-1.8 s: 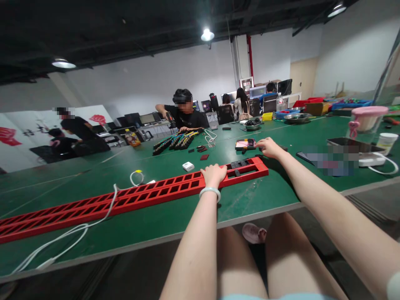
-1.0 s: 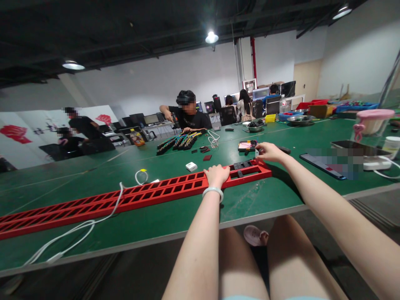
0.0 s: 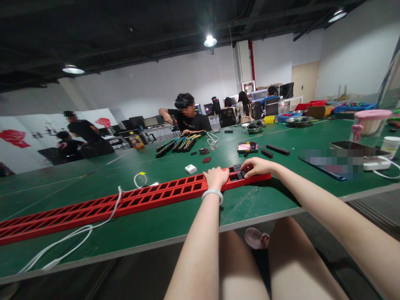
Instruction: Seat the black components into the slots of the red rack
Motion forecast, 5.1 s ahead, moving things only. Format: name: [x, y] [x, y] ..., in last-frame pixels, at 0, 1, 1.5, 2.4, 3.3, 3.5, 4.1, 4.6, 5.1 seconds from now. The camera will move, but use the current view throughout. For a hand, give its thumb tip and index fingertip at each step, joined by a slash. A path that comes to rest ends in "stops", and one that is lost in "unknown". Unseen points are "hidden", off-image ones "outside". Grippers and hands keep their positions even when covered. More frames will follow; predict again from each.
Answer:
small black plastic component: hidden hidden hidden [261, 158] [237, 158] [239, 165] [242, 168] stops
left hand: [227, 171]/[220, 172] [227, 171]/[220, 171] [227, 171]/[220, 171] [230, 171]/[222, 170] [237, 186]/[229, 165] [237, 184]/[228, 166] [234, 181]/[241, 176] stops
right hand: [246, 178]/[242, 171] [255, 156]/[250, 156] [256, 160]/[256, 160] [258, 162]/[257, 161] [241, 165]/[233, 153] [244, 171]/[236, 162] [244, 176]/[241, 165] stops

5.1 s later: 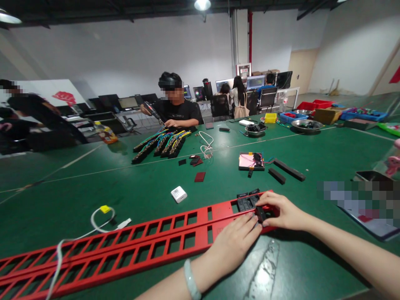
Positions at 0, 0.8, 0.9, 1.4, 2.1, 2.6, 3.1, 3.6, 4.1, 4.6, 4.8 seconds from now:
small black plastic component: [250, 173] [250, 173] [250, 173] [250, 173] [250, 173] [250, 173] [250, 173] [270, 195] [268, 207] [266, 214] [266, 215]
right hand: [265, 226]/[256, 208] [264, 231]/[254, 214] [263, 232]/[253, 215] [264, 235]/[256, 221] [264, 225]/[252, 208] [257, 180]/[246, 177] [254, 177]/[248, 176] [274, 204]/[269, 191] [273, 221]/[264, 199] [268, 226]/[261, 208] [267, 227]/[260, 210]

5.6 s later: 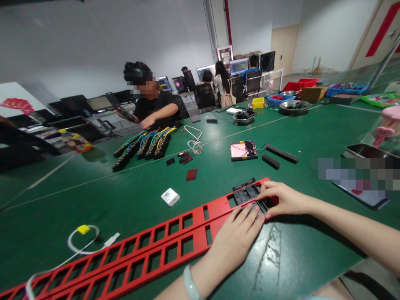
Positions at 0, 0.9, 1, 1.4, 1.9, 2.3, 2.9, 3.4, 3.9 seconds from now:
small black plastic component: [249, 182] [249, 182] [249, 182] [247, 182] [247, 179] [249, 179] [256, 180] [260, 190] [270, 192]
right hand: [267, 221]/[256, 203] [259, 186]/[251, 179] [257, 183]/[248, 176] [257, 183]/[249, 180] [252, 191]/[243, 184] [253, 188]/[245, 185] [263, 188]/[254, 185] [265, 198]/[263, 192] [274, 204]/[275, 189]

